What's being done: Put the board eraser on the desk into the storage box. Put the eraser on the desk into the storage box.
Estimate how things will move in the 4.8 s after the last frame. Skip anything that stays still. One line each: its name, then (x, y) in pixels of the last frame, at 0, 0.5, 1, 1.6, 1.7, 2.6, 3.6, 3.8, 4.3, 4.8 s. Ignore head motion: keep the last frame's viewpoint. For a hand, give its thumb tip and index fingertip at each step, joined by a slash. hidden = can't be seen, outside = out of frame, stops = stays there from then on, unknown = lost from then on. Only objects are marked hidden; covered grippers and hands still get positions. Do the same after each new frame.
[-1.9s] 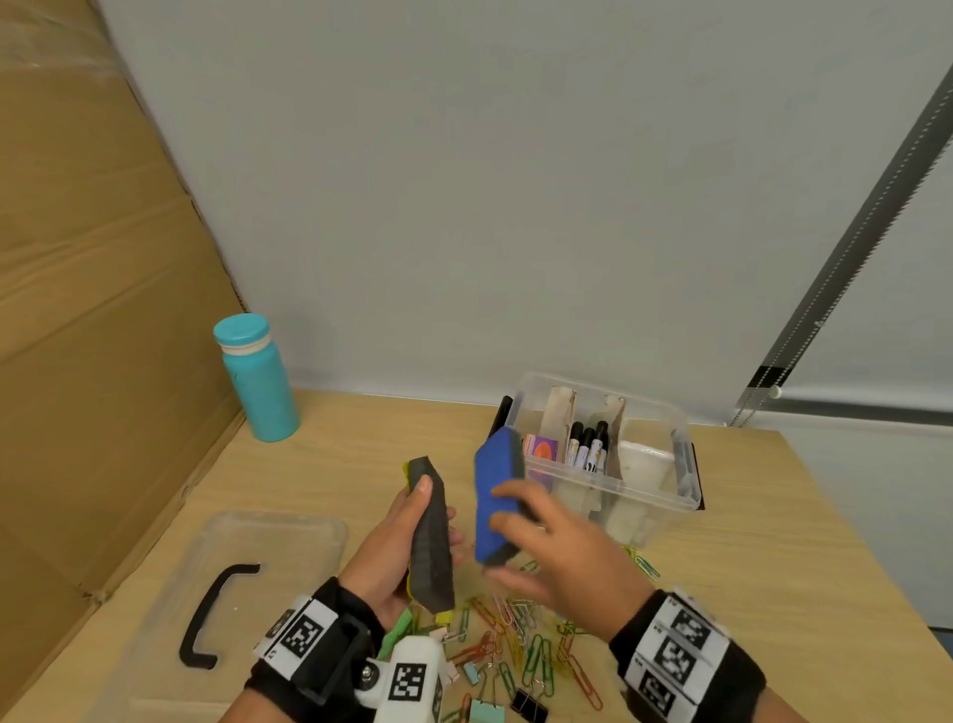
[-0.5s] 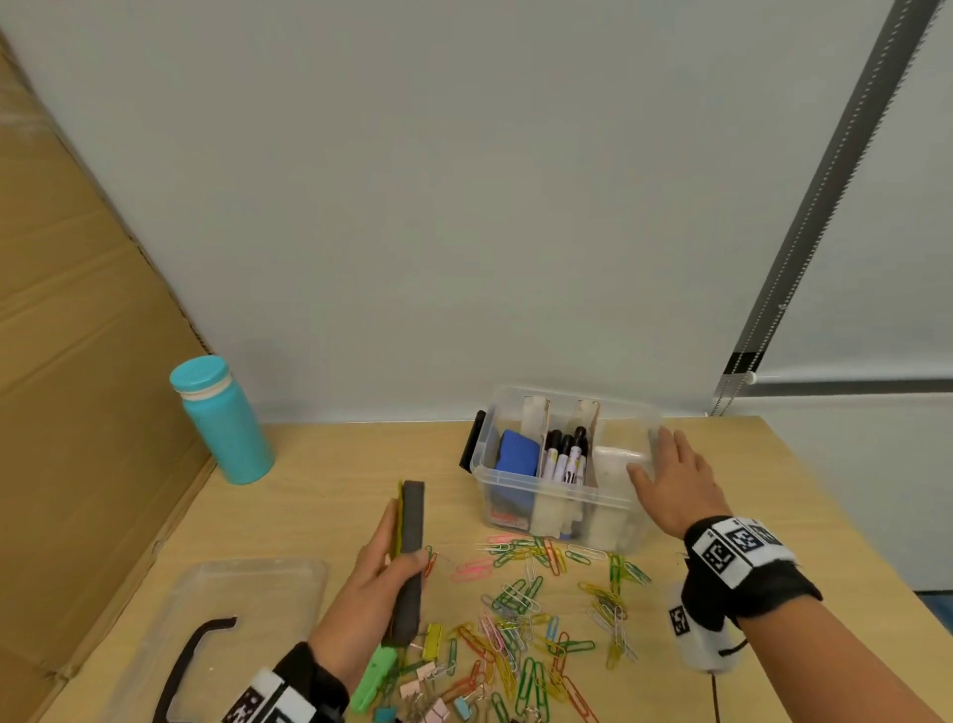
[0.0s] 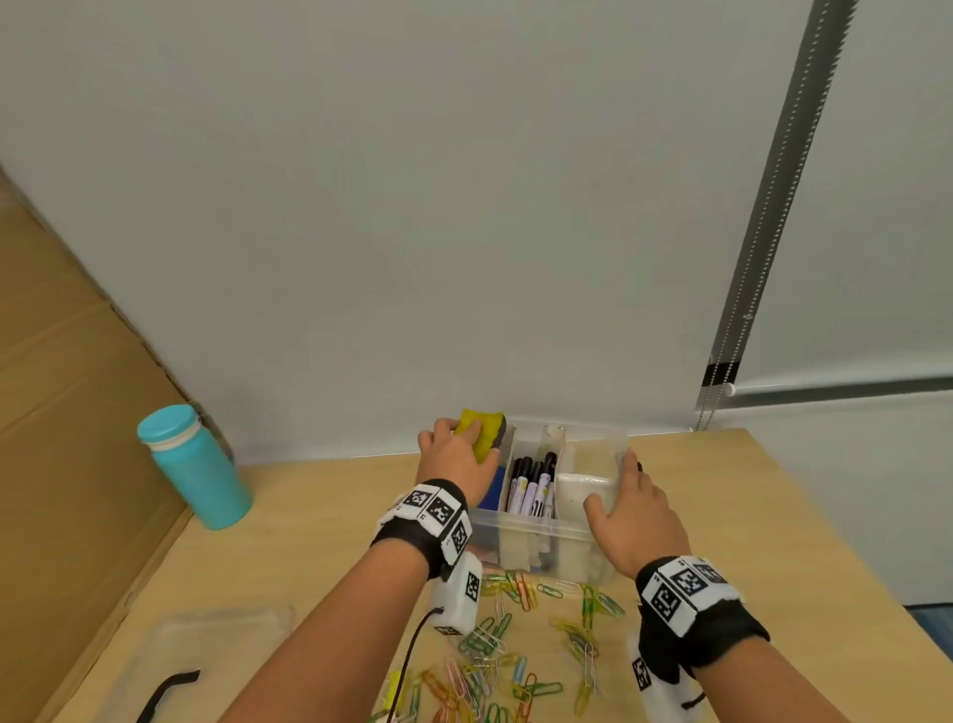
yellow board eraser: (481, 432) (492, 459) (486, 476) stops
green eraser: outside outside outside outside outside (311, 712) (471, 499) (480, 501) stops
small blue eraser: hidden hidden hidden (347, 634) (346, 638) (234, 634) (270, 622) (268, 638) (460, 576) (566, 469)
left hand: (495, 446)/(480, 420) (497, 465)/(488, 479) (464, 510)/(476, 503) (361, 663)/(349, 585) (355, 674)/(348, 601) (242, 661)/(228, 600) (284, 642)/(266, 588) (282, 659)/(264, 604) (465, 622)/(448, 536) (466, 474)/(454, 437)
right hand: (592, 492)/(631, 447) (592, 488)/(634, 444) (592, 491)/(631, 448) (594, 497)/(629, 452) (600, 496)/(629, 453) outside/(299, 682) (475, 501)/(472, 487) (473, 485)/(476, 469) (452, 546)/(436, 542) (538, 441)/(548, 452)

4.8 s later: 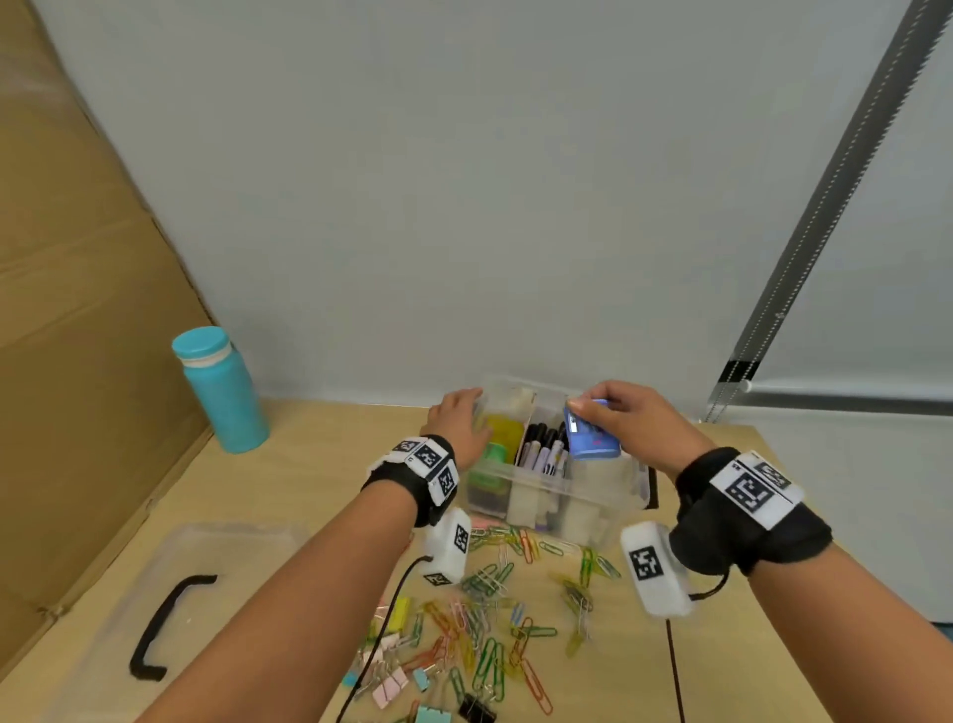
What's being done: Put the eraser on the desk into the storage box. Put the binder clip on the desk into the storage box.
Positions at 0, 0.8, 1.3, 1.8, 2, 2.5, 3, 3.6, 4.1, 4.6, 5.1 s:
small blue eraser: (591, 432) (492, 435) stops
black binder clip: (476, 710) (476, 710) (476, 710) (476, 710) (476, 710) (479, 666) hidden hidden (494, 684) hidden hidden
mint green binder clip: (433, 716) (433, 716) (433, 716) (433, 716) (433, 716) (433, 716) (433, 716) outside (466, 656) hidden hidden
pink binder clip: (390, 687) (390, 687) (390, 687) (390, 687) (390, 687) (390, 687) (390, 687) (395, 683) (394, 680) (370, 642) (399, 627)
left hand: (487, 428)/(478, 393) (465, 446)/(463, 397) (468, 445)/(463, 396) (388, 532)/(406, 515) (418, 628)/(432, 586) (413, 621)/(425, 592) (374, 565)/(382, 545) (398, 681)/(410, 652) (395, 671)/(398, 672) (365, 625)/(367, 623) (405, 611)/(408, 609)
right hand: (570, 401)/(576, 414) (497, 445)/(512, 426) (504, 409)/(508, 398) (510, 541)/(495, 524) (469, 671)/(460, 651) (476, 674)/(496, 674) (449, 706)/(422, 681) outside/(419, 705) (460, 633)/(462, 629) (431, 659)/(430, 658) (584, 422)/(586, 432)

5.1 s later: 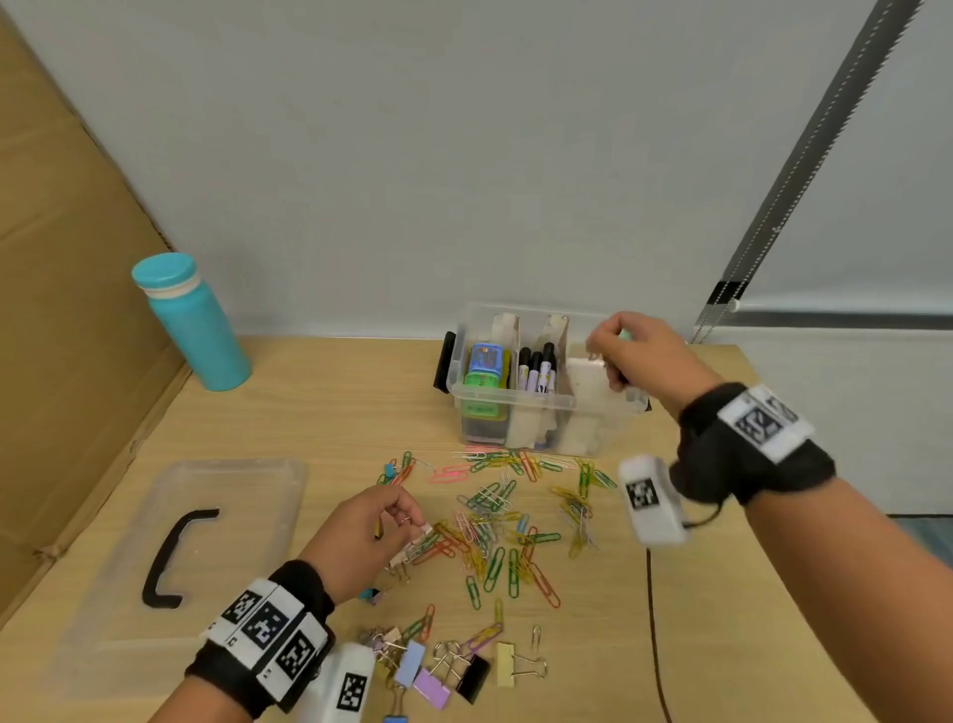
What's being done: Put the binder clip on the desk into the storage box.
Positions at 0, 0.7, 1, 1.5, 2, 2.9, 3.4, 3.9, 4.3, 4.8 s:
light blue binder clip: (408, 663) (408, 663) hidden hidden hidden (414, 653) (450, 561) (451, 549) (452, 540) (536, 429)
small purple and teal binder clips: hidden hidden hidden hidden hidden (367, 586) (355, 544) (333, 534) (345, 535) (359, 529)
left hand: (417, 528)/(421, 526) (434, 524)/(442, 527) (572, 368)/(579, 370) (606, 345)/(600, 326) (474, 425)/(491, 416) (363, 578)/(380, 577) (349, 548)/(356, 545) (329, 534)/(340, 529) (341, 532)/(353, 529) (353, 527)/(366, 523)
right hand: (591, 338)/(592, 348) (627, 364)/(638, 346) (623, 387)/(631, 369) (623, 386)/(631, 364) (624, 386)/(629, 367) (410, 666)/(402, 628) (419, 581)/(426, 562) (396, 540)/(404, 539) (427, 501)/(415, 523) (407, 539)/(422, 527)

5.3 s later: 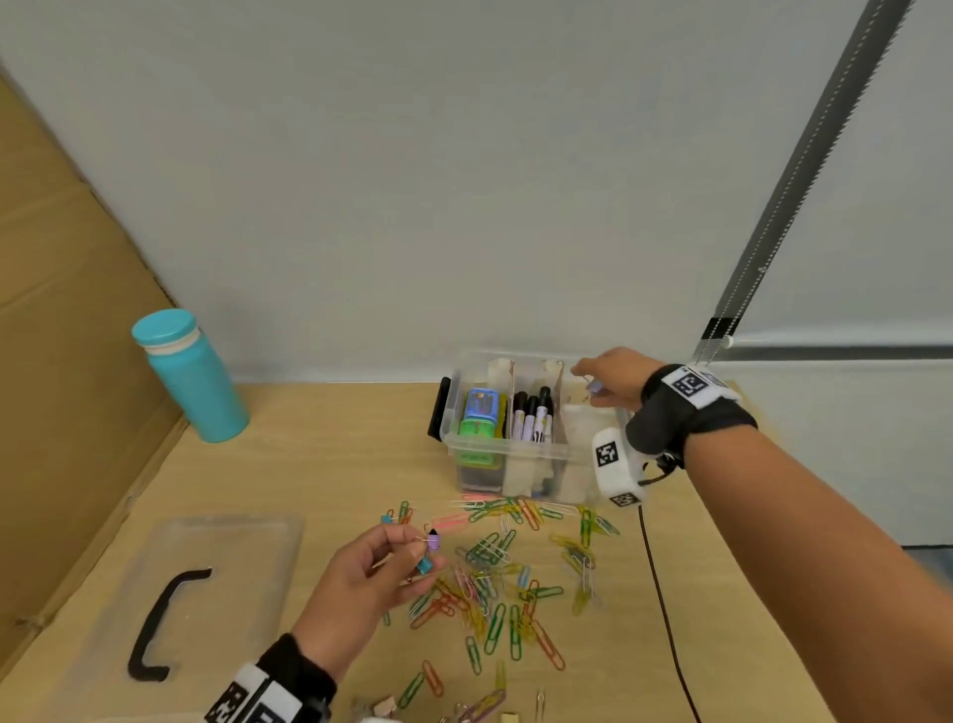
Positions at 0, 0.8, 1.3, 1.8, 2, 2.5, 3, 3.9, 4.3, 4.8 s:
large purple binder clip: outside outside outside outside outside outside outside (442, 695) (532, 613) hidden
small lilac binder clip: outside outside outside outside (360, 717) (348, 654) (352, 658) hidden hidden hidden
small pale pink binder clip: (383, 707) (383, 707) (383, 707) (383, 707) (383, 707) (383, 707) (383, 707) (383, 707) (383, 695) (384, 634)
left hand: (419, 548)/(428, 549) (607, 372)/(596, 359) (424, 549)/(431, 550) outside/(401, 701) outside/(390, 689) (357, 666)/(374, 643) (365, 668)/(371, 649) (329, 644)/(356, 661) (389, 707)/(384, 690) (387, 643)/(383, 637)
right hand: (581, 373)/(586, 371) (613, 427)/(633, 391) (612, 439)/(635, 402) outside/(488, 717) outside/(491, 721) (564, 668)/(560, 657) outside/(474, 721) outside/(448, 693) (514, 624)/(524, 620) (581, 351)/(586, 364)

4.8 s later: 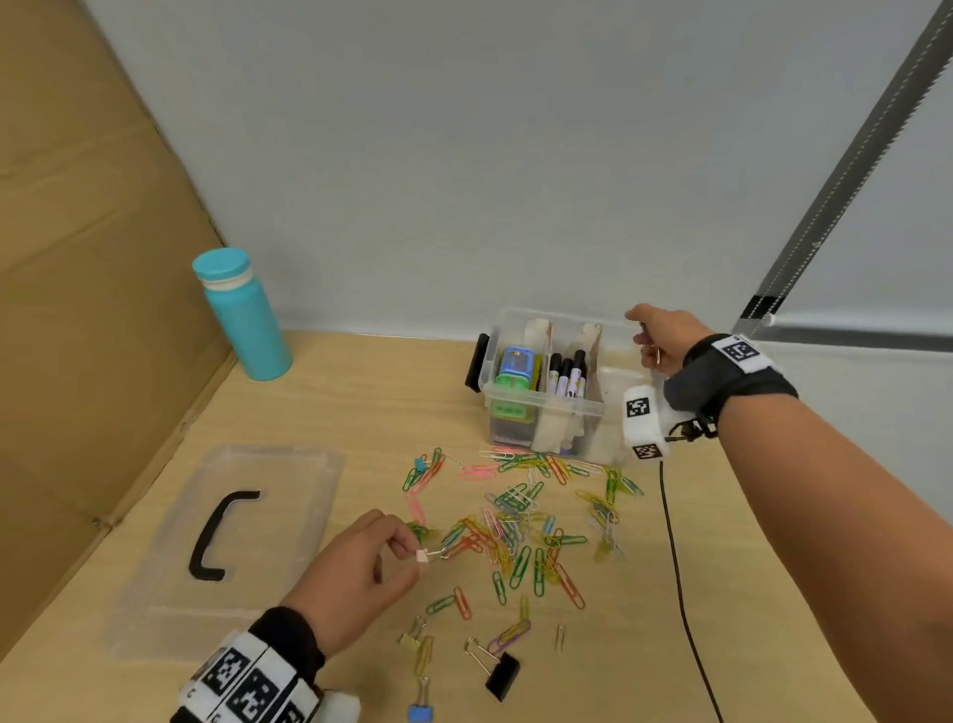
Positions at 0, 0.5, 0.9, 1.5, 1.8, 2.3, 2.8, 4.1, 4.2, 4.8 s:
black binder clip: (502, 675) (502, 675) (502, 675) (502, 675) (502, 675) (503, 668) (534, 606) (515, 438) (561, 461) hidden
small blue binder clip: (421, 713) (421, 713) (421, 713) (421, 713) (421, 713) (422, 709) (387, 623) (373, 540) (377, 524) (431, 501)
small pale pink binder clip: (423, 556) (579, 405) hidden hidden hidden hidden hidden hidden hidden hidden
left hand: (425, 564)/(422, 558) (587, 411)/(579, 401) (630, 354)/(626, 342) (533, 397)/(554, 389) (409, 552)/(423, 542) (426, 705)/(444, 678) (397, 633)/(401, 615) (404, 548)/(399, 538) (411, 532)/(406, 522) (467, 508)/(457, 506)
right hand: (623, 313)/(626, 328) (650, 395)/(663, 365) (649, 395)/(654, 384) (651, 397)/(664, 371) (603, 433)/(607, 398) (482, 688)/(486, 644) (532, 584)/(521, 584) (480, 427)/(481, 434) (530, 424)/(526, 432) (608, 338)/(621, 349)

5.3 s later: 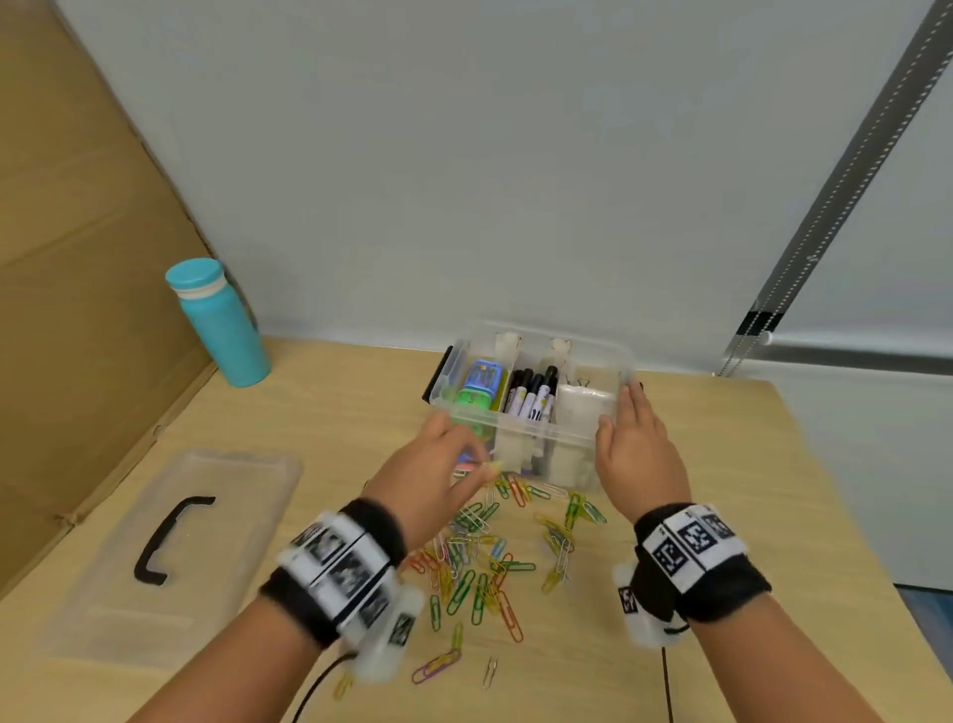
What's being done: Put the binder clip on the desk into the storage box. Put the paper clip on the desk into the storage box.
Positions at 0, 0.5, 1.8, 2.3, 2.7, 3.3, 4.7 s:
pile of colored paper clips: (491, 552) (491, 552) (474, 550) (466, 571) (459, 579) (462, 581) (474, 552)
left hand: (499, 466)/(488, 461) (591, 365)/(580, 355) (437, 523)/(463, 481) (424, 563)/(460, 518) (388, 602)/(390, 516) (353, 687)/(402, 527) (422, 534)/(439, 523)
right hand: (604, 418)/(622, 385) (605, 420)/(622, 387) (479, 523)/(488, 498) (469, 565)/(464, 520) (481, 563)/(533, 506) (466, 672)/(518, 549) (509, 544)/(495, 534)

